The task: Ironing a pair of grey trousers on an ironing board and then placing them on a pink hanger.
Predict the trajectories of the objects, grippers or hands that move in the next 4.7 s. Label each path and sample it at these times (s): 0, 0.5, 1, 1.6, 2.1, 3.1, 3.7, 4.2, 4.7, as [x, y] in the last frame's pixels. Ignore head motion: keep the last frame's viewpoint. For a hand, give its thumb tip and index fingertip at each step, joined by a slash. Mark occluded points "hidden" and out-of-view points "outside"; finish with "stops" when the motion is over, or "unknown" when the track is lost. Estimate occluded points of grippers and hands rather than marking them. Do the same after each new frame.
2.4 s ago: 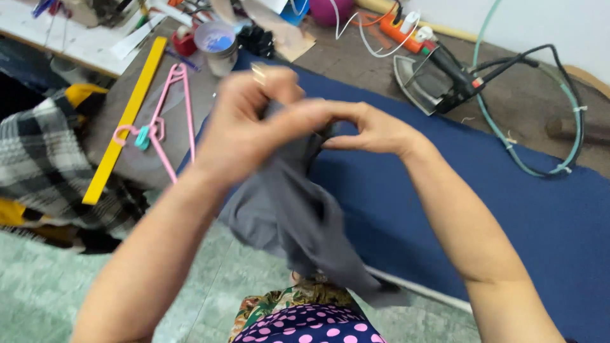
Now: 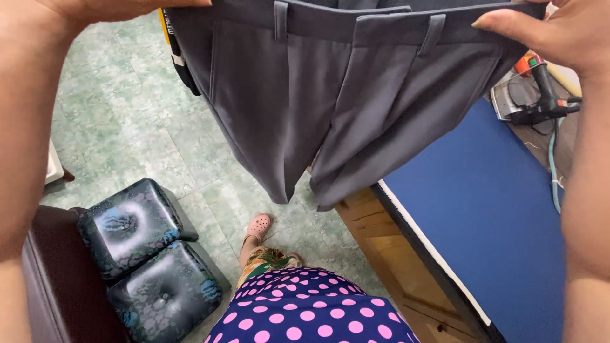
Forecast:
grey trousers: hidden [344, 99] [331, 103] [313, 107] [288, 60] hidden [254, 5] [250, 54] [377, 104]

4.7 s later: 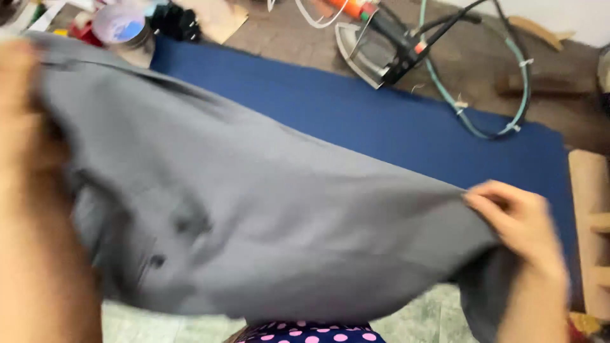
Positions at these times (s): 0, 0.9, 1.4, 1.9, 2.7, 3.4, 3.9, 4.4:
grey trousers: [262, 205] [310, 176] [306, 182] [302, 183] [300, 176] [308, 176] [287, 160] [298, 166]
right hand: [468, 199]/[466, 204] [440, 184]/[441, 188] [440, 176]/[441, 180] [435, 172]/[438, 179] [435, 174]/[441, 183] [353, 154]/[360, 133] [387, 66]/[398, 44] [359, 14]/[374, 27]

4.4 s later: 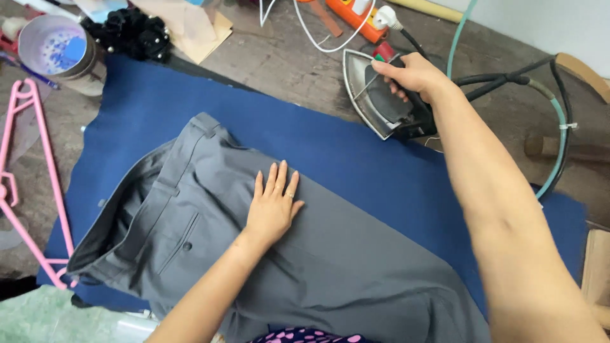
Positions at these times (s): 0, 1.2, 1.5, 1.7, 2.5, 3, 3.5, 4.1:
grey trousers: [276, 248] [265, 248] [266, 242] [261, 242] [264, 250] [263, 243] [254, 234] [252, 236]
steam iron with black handle: [389, 95] [351, 226] [410, 222] [416, 189] [358, 200] [368, 220] [384, 112] [384, 101]
teal hose and black iron cord: [548, 124] [481, 172] [521, 167] [533, 152] [491, 144] [490, 154] [494, 120] [489, 125]
left hand: [301, 201]/[294, 170] [179, 179]/[166, 170] [181, 178]/[167, 169] [178, 178]/[167, 168] [177, 178]/[168, 170] [184, 176]/[172, 167] [177, 177]/[169, 169] [188, 169]/[170, 161]
right hand: [372, 65]/[389, 82] [334, 229]/[360, 229] [396, 209]/[419, 222] [408, 159]/[428, 184] [348, 181]/[380, 194] [360, 220]/[385, 217] [378, 79]/[398, 103] [389, 128]/[400, 109]

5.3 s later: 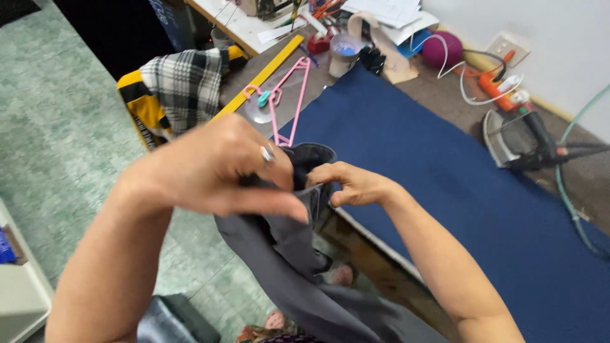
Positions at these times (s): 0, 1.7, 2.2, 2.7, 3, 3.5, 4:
grey trousers: [291, 252] [351, 218] [368, 217] [369, 231] [364, 274] [394, 242] [416, 202]
right hand: [329, 204]/[316, 198] [543, 265]/[594, 270] [572, 269]/outside [572, 286]/outside outside [552, 282]/[565, 294] [583, 159]/[575, 166]

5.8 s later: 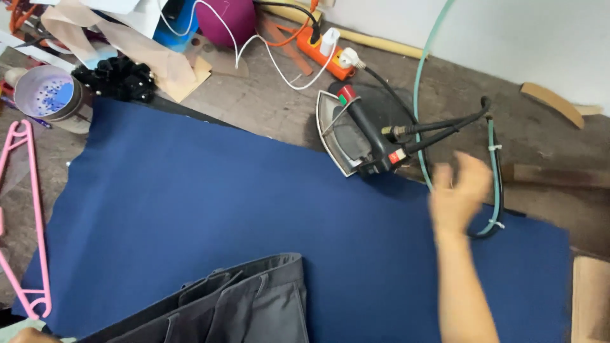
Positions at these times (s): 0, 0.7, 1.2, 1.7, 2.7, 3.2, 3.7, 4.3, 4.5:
grey trousers: hidden [223, 301] [224, 303] [224, 314] outside outside outside outside outside
steam iron with black handle: [357, 133] [357, 133] [357, 133] [354, 129] [365, 108] stops
teal hose and black iron cord: [472, 162] [501, 157] [523, 54] [506, 54] stops
right hand: [440, 168]/[458, 154] [529, 168]/[544, 172] [473, 63]/[485, 47] [361, 131]/[358, 121] [346, 138]/[347, 115] [387, 154]/[387, 143] outside [32, 329]/[50, 327] [1, 268]/outside

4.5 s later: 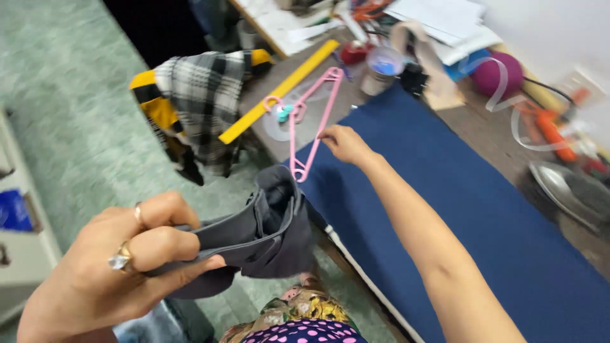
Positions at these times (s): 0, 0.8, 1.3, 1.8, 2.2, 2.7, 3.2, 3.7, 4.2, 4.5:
grey trousers: [253, 238] [188, 187] [195, 215] [221, 285] outside outside outside outside hidden hidden
pink hanger with teal clips: [307, 116] [314, 134] [379, 18] [359, 114] [574, 254] [434, 297] outside outside hidden hidden
left hand: [216, 263]/[184, 254] [164, 217]/[143, 216] [173, 230]/[145, 231] [193, 284]/[180, 269] outside outside outside unknown
right hand: [328, 139]/[320, 137] [306, 116]/[306, 118] [374, 28]/[370, 48] [373, 122]/[356, 150] [599, 293]/[540, 297] outside outside outside unknown

